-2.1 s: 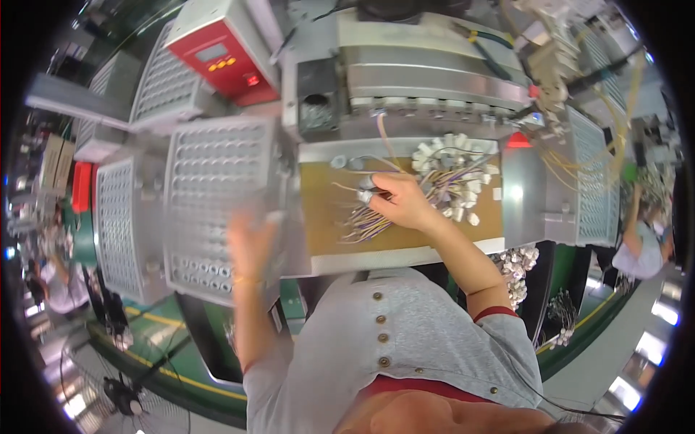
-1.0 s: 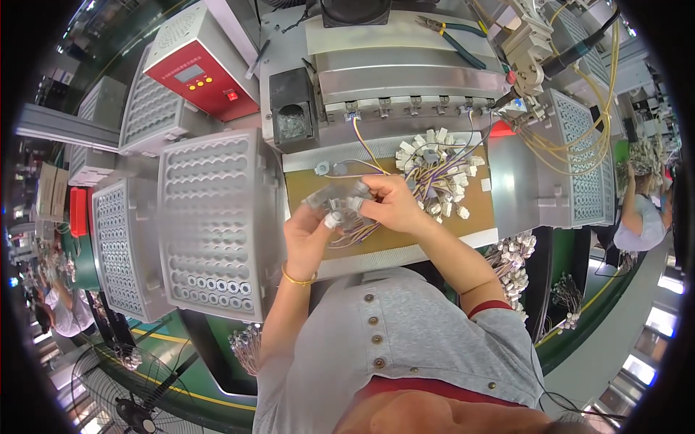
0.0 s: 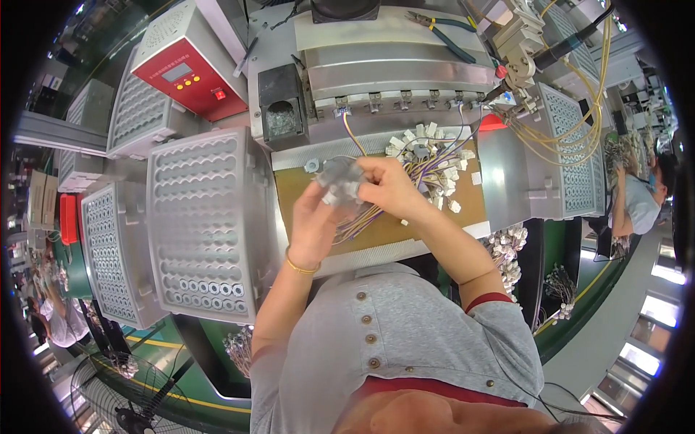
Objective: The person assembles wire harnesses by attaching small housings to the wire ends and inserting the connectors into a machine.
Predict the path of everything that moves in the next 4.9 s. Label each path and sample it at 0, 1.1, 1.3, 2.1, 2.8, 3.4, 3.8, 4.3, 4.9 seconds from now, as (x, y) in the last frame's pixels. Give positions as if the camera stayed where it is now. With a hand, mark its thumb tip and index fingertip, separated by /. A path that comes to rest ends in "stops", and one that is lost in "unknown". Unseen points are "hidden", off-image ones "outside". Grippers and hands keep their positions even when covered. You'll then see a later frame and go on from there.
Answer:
purple and yellow wire harness: (369, 181) hidden hidden (379, 137) stops
purple and yellow wire harness: hidden hidden hidden (393, 195) (379, 203) (383, 191) (421, 151) (413, 138) hidden
small gray round housing: (344, 187) hidden hidden (374, 108) stops
small gray round housing: hidden hidden hidden hidden (330, 209) (350, 195) (418, 124) (408, 108) hidden
left hand: (331, 191)/(339, 175) (314, 202)/(318, 193) (296, 213)/(297, 203) (179, 283)/(164, 286) (330, 221)/(322, 194) (335, 196)/(340, 177) (372, 211)/(373, 204) (344, 224)/(347, 215) (207, 253)/(194, 249)
right hand: (351, 185)/(351, 182) (360, 201)/(365, 177) (341, 219)/(338, 196) (335, 201)/(333, 192) (348, 208)/(347, 203) (354, 196)/(346, 177) (420, 121)/(422, 128) (419, 119)/(418, 132) (387, 202)/(379, 192)

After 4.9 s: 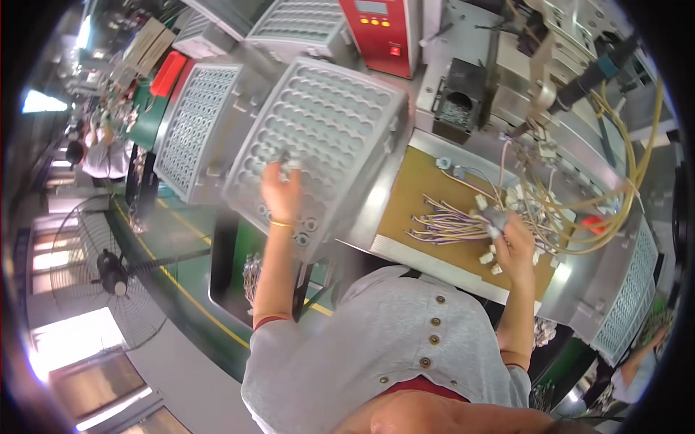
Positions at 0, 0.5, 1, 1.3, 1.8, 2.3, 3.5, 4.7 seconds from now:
purple and yellow wire harness: hidden (498, 221) (513, 238) (516, 243) (533, 248) (558, 224) hidden hidden
small gray round housing: hidden (324, 181) (482, 220) (489, 228) (515, 231) (571, 197) hidden hidden
left hand: (302, 172)/(293, 161) (326, 182)/(327, 176) (465, 225)/(472, 205) (466, 234)/(475, 212) (490, 226)/(501, 218) (473, 232)/(472, 228) (276, 195)/(266, 187) (469, 236)/(478, 215)
right hand: (491, 232)/(490, 219) (480, 219)/(479, 209) (482, 226)/(484, 229) (486, 234)/(492, 237) (499, 239)/(500, 228) (565, 201)/(565, 204) (482, 240)/(482, 224) (480, 243)/(489, 242)

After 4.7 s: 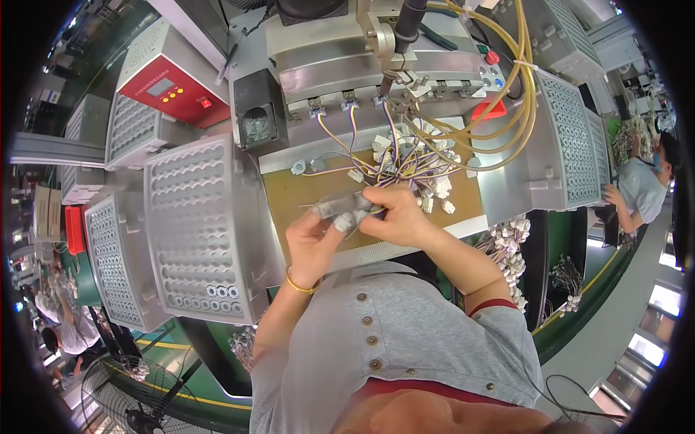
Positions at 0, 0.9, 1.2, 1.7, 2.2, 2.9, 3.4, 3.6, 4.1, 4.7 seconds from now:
purple and yellow wire harness: (379, 212) (444, 149) (440, 138) (437, 130) stops
purple and yellow wire harness: hidden hidden hidden hidden (387, 217) (386, 205) (386, 207) (390, 210) (399, 207) (462, 144)
small gray round housing: (351, 212) (449, 110) (443, 99) hidden hidden hidden hidden hidden hidden hidden
small gray round housing: hidden hidden hidden hidden hidden (220, 251) (346, 214) (354, 217) (369, 205) (475, 113)
left hand: (347, 223)/(343, 200) (364, 219)/(364, 214) (341, 231)/(343, 220) (320, 229)/(316, 214) (286, 245)/(273, 227) (232, 259)/(221, 245) (344, 223)/(341, 200) (350, 229)/(346, 202) (358, 210)/(363, 189) (364, 217)/(365, 206)
right hand: (363, 220)/(372, 213) (451, 114)/(454, 123) (446, 102)/(444, 108) (354, 219)/(348, 208) (378, 224)/(392, 220) (366, 206)/(366, 201) (361, 212)/(366, 209) (367, 213)/(375, 210) (374, 214)/(369, 206) (477, 114)/(474, 122)

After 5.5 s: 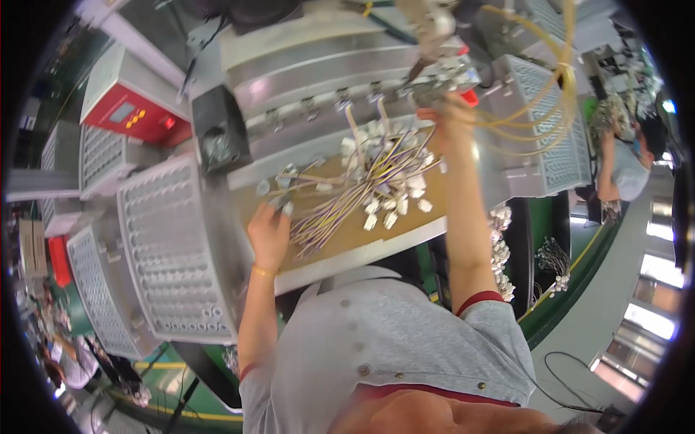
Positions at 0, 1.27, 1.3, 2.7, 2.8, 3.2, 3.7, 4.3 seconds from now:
purple and yellow wire harness: (425, 143) (406, 127) stops
purple and yellow wire harness: hidden (304, 220) (303, 217) (307, 208) (308, 209) (299, 209) (311, 161) (290, 157)
small gray round housing: (431, 104) hidden hidden (403, 93) stops
small gray round housing: hidden hidden hidden (270, 227) (272, 229) (266, 217) (284, 135) (272, 128)
left hand: (286, 210)/(284, 201) (247, 241)/(238, 228) (234, 251)/(223, 238) (277, 235)/(270, 212) (279, 235)/(272, 211) (263, 217)/(268, 199) (313, 230)/(310, 224) (282, 216)/(277, 202)
right hand: (442, 98)/(436, 96) (297, 227)/(292, 217) (296, 224)/(292, 214) (292, 217)/(298, 214) (296, 218)/(301, 213) (289, 212)/(292, 209) (304, 132)/(306, 140) (312, 154)/(325, 157)

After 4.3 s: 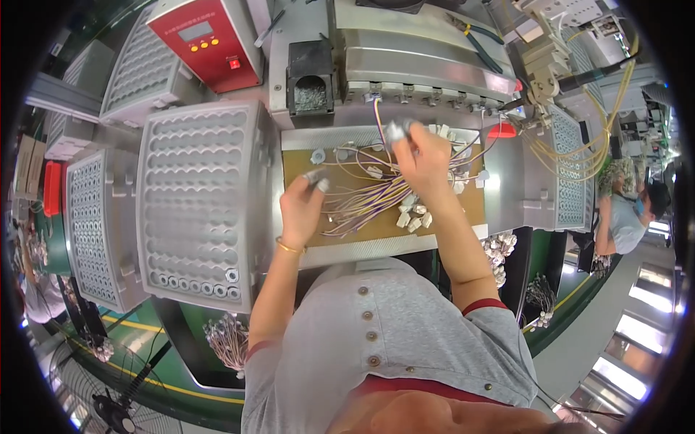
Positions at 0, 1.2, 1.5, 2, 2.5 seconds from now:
purple and yellow wire harness: hidden (363, 195) (372, 177) (367, 193) (379, 190)
small gray round housing: hidden hidden hidden (220, 249) (340, 194)
left hand: (329, 190)/(327, 176) (313, 199)/(317, 181) (220, 258)/(210, 248) (231, 255)/(219, 241) (341, 201)/(335, 177)
right hand: (390, 136)/(400, 143) (351, 198)/(355, 193) (359, 187)/(349, 173) (353, 203)/(355, 195) (361, 196)/(361, 192)

